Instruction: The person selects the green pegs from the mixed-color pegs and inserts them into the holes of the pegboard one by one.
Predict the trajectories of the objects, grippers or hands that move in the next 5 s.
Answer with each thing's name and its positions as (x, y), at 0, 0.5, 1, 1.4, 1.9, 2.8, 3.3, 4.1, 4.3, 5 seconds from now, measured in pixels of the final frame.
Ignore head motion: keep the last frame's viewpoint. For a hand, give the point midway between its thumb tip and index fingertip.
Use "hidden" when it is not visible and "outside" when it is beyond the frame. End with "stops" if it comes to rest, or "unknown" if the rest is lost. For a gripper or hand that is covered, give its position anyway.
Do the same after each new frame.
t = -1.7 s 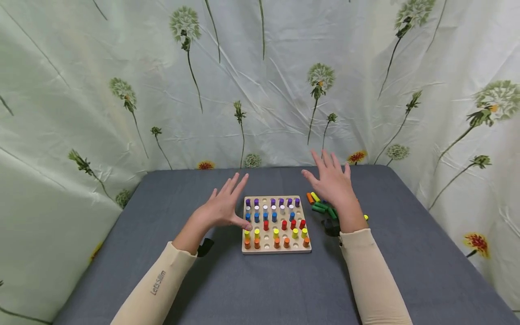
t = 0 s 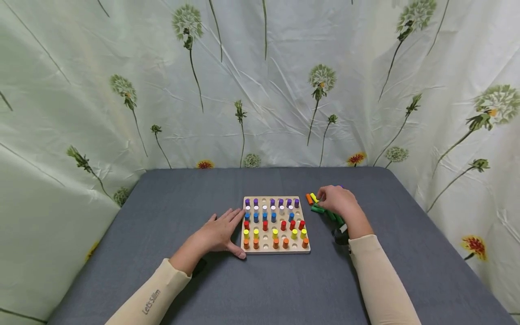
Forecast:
green peg: (317, 209) hidden hidden hidden (299, 188) (264, 179) (253, 187) (248, 195) stops
right hand: (317, 204) (312, 208) (309, 212) (306, 205) (293, 184) (259, 175) (248, 183) (244, 195) stops

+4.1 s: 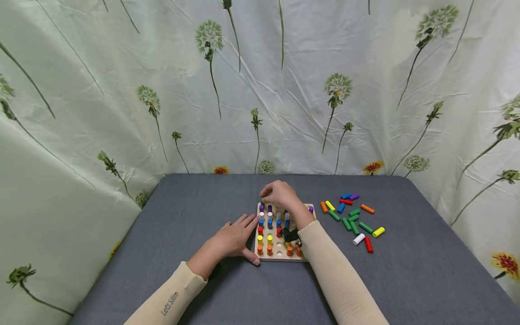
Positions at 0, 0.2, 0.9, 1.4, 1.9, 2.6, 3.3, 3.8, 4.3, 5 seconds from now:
green peg: (355, 212) (355, 212) (355, 212) (355, 212) (355, 212) (355, 212) (355, 212) (355, 212) (352, 211) (341, 200)
right hand: (259, 200) (258, 200) (259, 202) (260, 201) (277, 187) (323, 185) (348, 197) (357, 209) (353, 212) (341, 202)

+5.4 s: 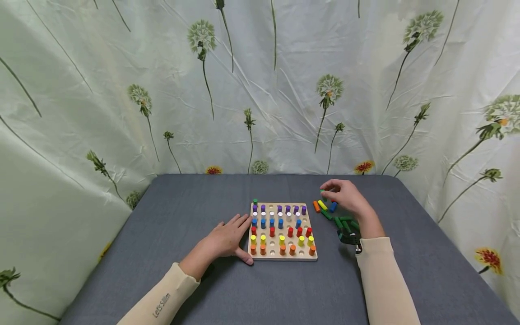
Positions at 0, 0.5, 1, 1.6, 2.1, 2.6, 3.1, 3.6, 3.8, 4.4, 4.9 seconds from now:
green peg: (323, 194) (305, 192) (282, 191) (268, 196) (263, 200) stops
right hand: (320, 193) (302, 190) (280, 190) (264, 195) (261, 200) (261, 201) (260, 202) (275, 190) (290, 189) (322, 204) (324, 213)

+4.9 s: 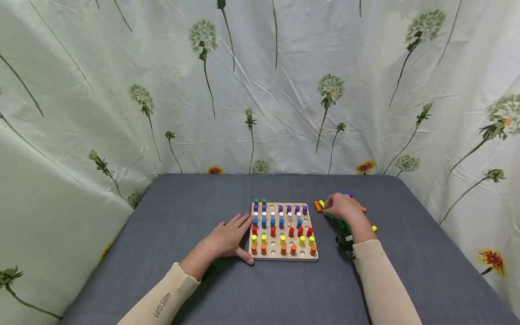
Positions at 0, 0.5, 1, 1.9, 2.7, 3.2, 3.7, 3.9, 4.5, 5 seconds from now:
green peg: (327, 214) (324, 212) (321, 205) (302, 196) (274, 197) (272, 202) stops
right hand: (325, 213) (323, 215) (320, 208) (298, 194) (271, 197) (269, 202) (270, 203) (271, 204) (275, 197) (305, 194)

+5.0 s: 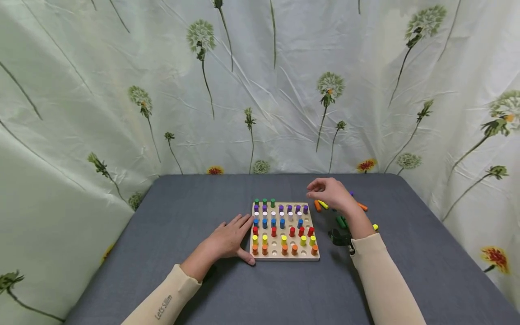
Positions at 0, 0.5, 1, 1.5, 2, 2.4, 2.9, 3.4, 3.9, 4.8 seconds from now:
green peg: (340, 222) (340, 222) (340, 222) (340, 222) (337, 224) (330, 213) (321, 200) (310, 194) (295, 193) (283, 200)
right hand: (306, 194) (333, 198) (340, 210) (341, 218) (335, 222) (328, 215) (319, 200) (307, 194) (292, 193) (280, 202)

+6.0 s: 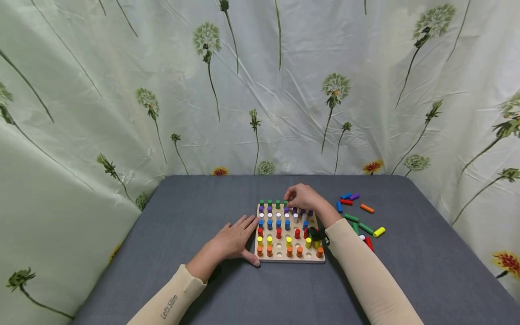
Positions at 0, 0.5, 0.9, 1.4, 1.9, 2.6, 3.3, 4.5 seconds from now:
green peg: (352, 218) (352, 218) (352, 218) (352, 218) (352, 218) (351, 218) (349, 217) (314, 195)
right hand: (284, 205) (285, 199) (299, 185) (332, 182) (347, 197) (347, 216) (345, 218) (311, 192)

